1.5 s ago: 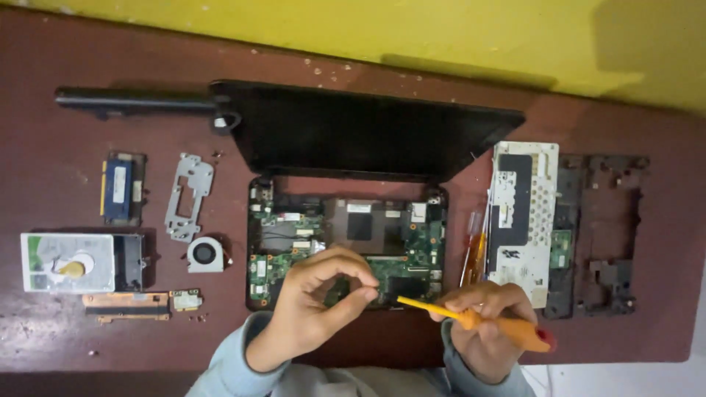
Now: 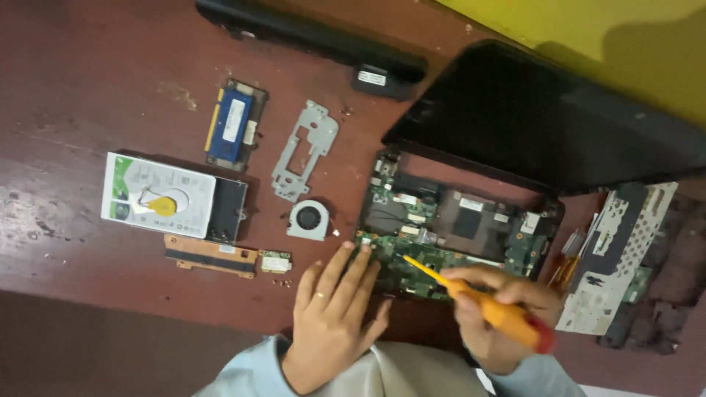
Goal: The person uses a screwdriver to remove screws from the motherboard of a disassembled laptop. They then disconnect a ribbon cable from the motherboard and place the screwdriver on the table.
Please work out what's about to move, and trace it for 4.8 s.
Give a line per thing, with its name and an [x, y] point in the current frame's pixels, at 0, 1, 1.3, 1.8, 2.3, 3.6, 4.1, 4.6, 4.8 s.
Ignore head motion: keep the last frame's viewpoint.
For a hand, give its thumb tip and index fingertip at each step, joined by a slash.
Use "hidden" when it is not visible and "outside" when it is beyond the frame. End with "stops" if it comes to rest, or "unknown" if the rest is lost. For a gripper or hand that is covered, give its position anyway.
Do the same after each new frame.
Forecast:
orange screwdriver with red cap: [485, 305] [401, 271] [402, 280] [410, 298] [419, 295] [415, 296] [409, 291] [399, 295] [405, 289]
left hand: [387, 297]/[376, 265] [393, 367]/[335, 265] [419, 320]/[419, 292] [378, 312]/[438, 252] [407, 287]/[432, 286] [413, 323]/[417, 285] [391, 295]/[439, 270] [407, 299]/[403, 284] [408, 307]/[426, 257]
right hand: [460, 304]/[492, 302] [342, 276]/[418, 277] [394, 269]/[419, 260] [424, 322]/[414, 299] [429, 337]/[444, 284] [390, 319]/[439, 298] [396, 315]/[418, 285] [408, 332]/[387, 313] [397, 312]/[404, 293]

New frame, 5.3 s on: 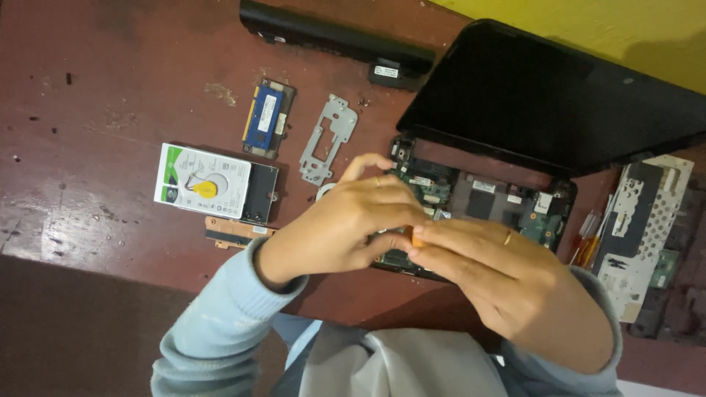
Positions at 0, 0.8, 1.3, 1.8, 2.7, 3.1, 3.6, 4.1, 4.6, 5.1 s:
orange screwdriver with red cap: [416, 237] [416, 243] [407, 238] [404, 249] [572, 242] [579, 238] [591, 241] [604, 245] [647, 278] [608, 308]
tiny dark screw: hidden hidden hidden hidden hidden hidden hidden hidden [510, 241] [558, 263]
left hand: [419, 239]/[424, 236] [375, 240]/[381, 226] [380, 264]/[385, 234] [385, 258]/[391, 227] [372, 246]/[382, 225] [330, 169]/[333, 152] [364, 104]/[360, 107] [376, 131]/[368, 122] [502, 238]/[501, 239] [552, 254]/[556, 258]
right hand: [442, 268]/[410, 251] [442, 270]/[411, 266] [429, 260]/[407, 264] [421, 277]/[398, 266] [565, 228]/[579, 213] [588, 220]/[610, 208] unknown

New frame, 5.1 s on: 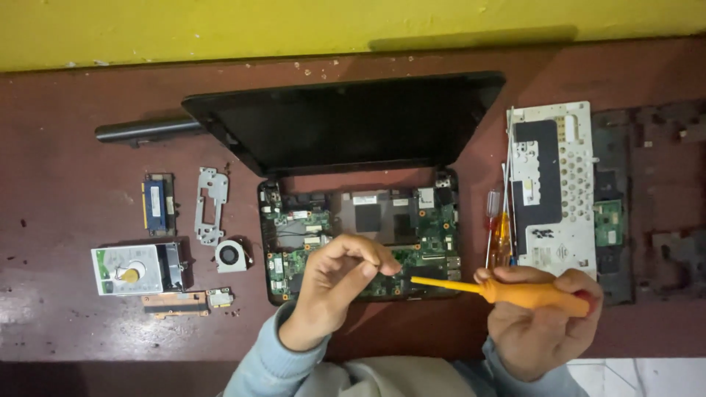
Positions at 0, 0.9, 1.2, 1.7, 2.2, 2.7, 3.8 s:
orange screwdriver with red cap: [502, 292] [484, 288] [483, 286] [482, 286] [465, 291] [380, 246] [312, 244]
tiny dark screw: [382, 271] [378, 265] [379, 262] [377, 262] [362, 264] [314, 242] [282, 222]
left hand: [374, 263]/[378, 266] [373, 265]/[377, 264] [373, 262]/[377, 261] [373, 263]/[377, 261] [357, 267]/[362, 263] [312, 272]/[308, 252] [305, 270]/[303, 255]
right hand: [557, 301]/[561, 283] [531, 301]/[540, 286] [525, 300]/[539, 282] [522, 303]/[540, 283] [493, 310]/[522, 291] [397, 255]/[426, 232] [331, 280]/[323, 243]

